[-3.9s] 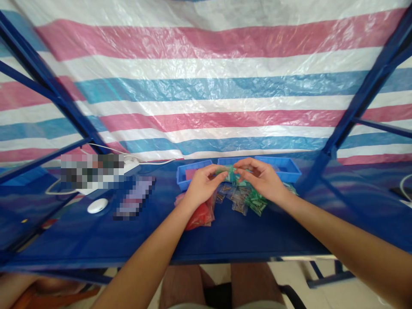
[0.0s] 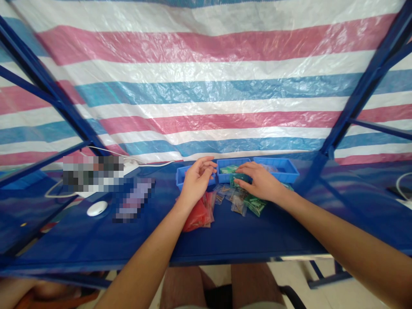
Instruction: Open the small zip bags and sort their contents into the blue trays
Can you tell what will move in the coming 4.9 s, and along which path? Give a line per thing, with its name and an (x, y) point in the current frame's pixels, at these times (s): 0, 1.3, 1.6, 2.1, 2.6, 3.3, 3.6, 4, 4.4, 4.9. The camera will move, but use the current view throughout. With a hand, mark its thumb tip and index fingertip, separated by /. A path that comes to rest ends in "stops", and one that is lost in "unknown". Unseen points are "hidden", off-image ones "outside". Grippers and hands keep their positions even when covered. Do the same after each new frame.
small green zip bag: (239, 179) (234, 174) (236, 173) (231, 173) (223, 173) (232, 172) (230, 171) (234, 172) (233, 172) (226, 174)
left hand: (213, 166)/(214, 159) (233, 186)/(230, 174) (232, 180)/(228, 172) (234, 185)/(233, 172) (228, 176)/(228, 168) (237, 187)/(237, 173) (228, 177)/(227, 170) (229, 178)/(226, 169) (236, 185)/(236, 172) (228, 177)/(231, 172)
right hand: (237, 181)/(233, 175) (234, 183)/(234, 173) (234, 181)/(236, 172) (236, 174)/(233, 170) (235, 177)/(233, 169) (234, 177)/(237, 174) (238, 170)/(240, 162) (234, 177)/(237, 170) (234, 181)/(237, 173) (235, 176)/(234, 172)

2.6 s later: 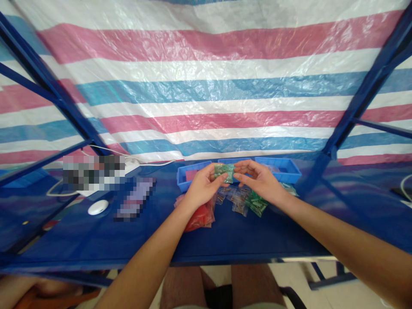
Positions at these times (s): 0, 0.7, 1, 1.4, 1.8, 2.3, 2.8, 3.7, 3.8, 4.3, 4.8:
small green zip bag: (224, 173) (234, 171) (231, 170) (236, 171) (234, 171) (227, 174) (236, 172) (230, 169) (236, 164) stops
left hand: (229, 176)/(229, 168) (239, 187)/(238, 173) (229, 176)/(228, 170) (230, 178)/(227, 169) (237, 185)/(237, 172) (229, 177)/(232, 171) (230, 177)/(229, 170) (228, 173)/(221, 160) (225, 170)/(218, 159) (217, 166)/(213, 156) (208, 210)/(210, 198)
right hand: (236, 177)/(235, 169) (235, 177)/(238, 173) (239, 170)/(241, 162) (235, 177)/(238, 170) (235, 181)/(238, 172) (236, 176)/(235, 171) (239, 172)/(245, 170) (240, 170)/(235, 171) (244, 165)/(239, 164) (247, 167)/(244, 168) (247, 164)/(247, 162)

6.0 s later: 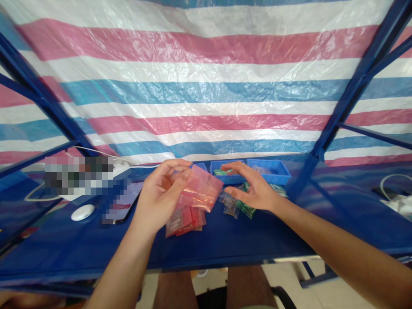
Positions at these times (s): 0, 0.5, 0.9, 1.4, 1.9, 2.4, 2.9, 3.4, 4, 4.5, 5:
red zip bag: (202, 189) (221, 173) (218, 183) (218, 182) (220, 175) (223, 177) (226, 173) (220, 178) (246, 155) (256, 146) (256, 148)
left hand: (191, 175)/(190, 167) (217, 169)/(214, 159) (215, 178)/(215, 166) (213, 178)/(212, 164) (225, 188)/(224, 181) (218, 179)/(219, 170) (227, 192)/(226, 178) (218, 180)/(220, 173) (207, 174)/(210, 168) (207, 174)/(210, 172) (205, 174)/(206, 174)
right hand: (227, 191)/(222, 170) (231, 172)/(231, 172) (225, 182)/(226, 179) (224, 182)/(227, 181) (225, 186)/(219, 182) (225, 183)/(223, 176) (224, 182)/(230, 180) (229, 176)/(230, 168) (252, 154)/(252, 154) (263, 147)/(264, 145) (266, 145)/(264, 143)

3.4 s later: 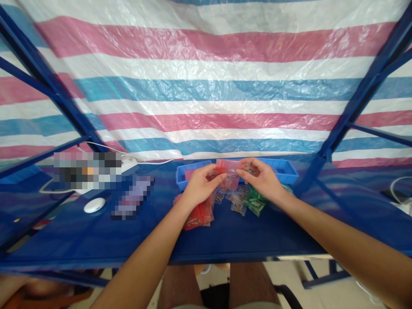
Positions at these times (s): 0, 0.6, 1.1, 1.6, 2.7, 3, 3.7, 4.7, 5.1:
red zip bag: (229, 174) (254, 153) (264, 144) (264, 145) (262, 146) (262, 146) (261, 146) (227, 174) (200, 165)
left hand: (227, 176)/(228, 170) (216, 170)/(218, 165) (215, 171)/(218, 169) (213, 171)/(214, 170) (211, 167)/(198, 179) (204, 167)/(211, 163) (211, 167)/(213, 161) (221, 172)/(222, 167) (198, 165)/(194, 157)
right hand: (238, 172)/(239, 165) (261, 152)/(261, 152) (272, 144)/(273, 143) (274, 143)/(272, 140) (272, 143)/(270, 143) (273, 143)/(270, 142) (270, 143)/(268, 142) (238, 173)/(236, 163) (240, 169)/(239, 160)

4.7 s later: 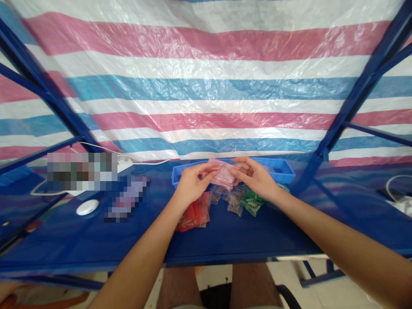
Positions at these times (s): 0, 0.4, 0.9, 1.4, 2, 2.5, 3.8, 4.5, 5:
red zip bag: (222, 174) (196, 165) (187, 172) stops
left hand: (217, 173)/(218, 167) (194, 165)/(190, 157) (191, 171)/(191, 169) (192, 170)/(193, 171) (201, 170)/(197, 179) (206, 168)/(207, 169) (223, 188)/(228, 175) (221, 181)/(226, 166) (221, 180)/(225, 166)
right hand: (234, 173)/(232, 163) (236, 169)/(236, 160) (236, 171)/(234, 162) (233, 181)/(228, 172) (229, 200)/(224, 188) (227, 200)/(220, 196) (227, 188)/(227, 174) (226, 183)/(227, 174) (226, 181)/(227, 176)

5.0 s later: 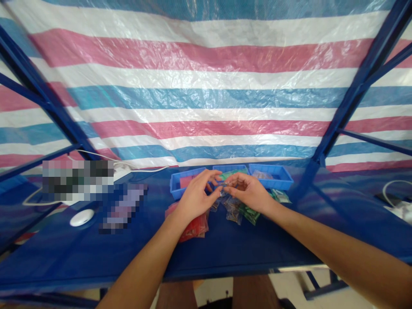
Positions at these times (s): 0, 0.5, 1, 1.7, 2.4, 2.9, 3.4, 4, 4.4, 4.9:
left hand: (221, 188)/(224, 174) (227, 191)/(227, 186) (222, 185)/(223, 186) (221, 184)/(219, 180) (224, 188)/(222, 179) (227, 189)/(227, 181) (224, 187)/(224, 182) (228, 190)/(228, 183) (224, 186)/(227, 183) (222, 183)/(220, 179)
right hand: (225, 190)/(226, 184) (227, 187)/(225, 182) (228, 183)/(227, 176) (227, 184)/(230, 178) (227, 187)/(227, 179) (228, 186)/(230, 179) (228, 184)/(228, 177) (229, 183)/(231, 178) (230, 182)/(227, 178) (230, 182)/(232, 177)

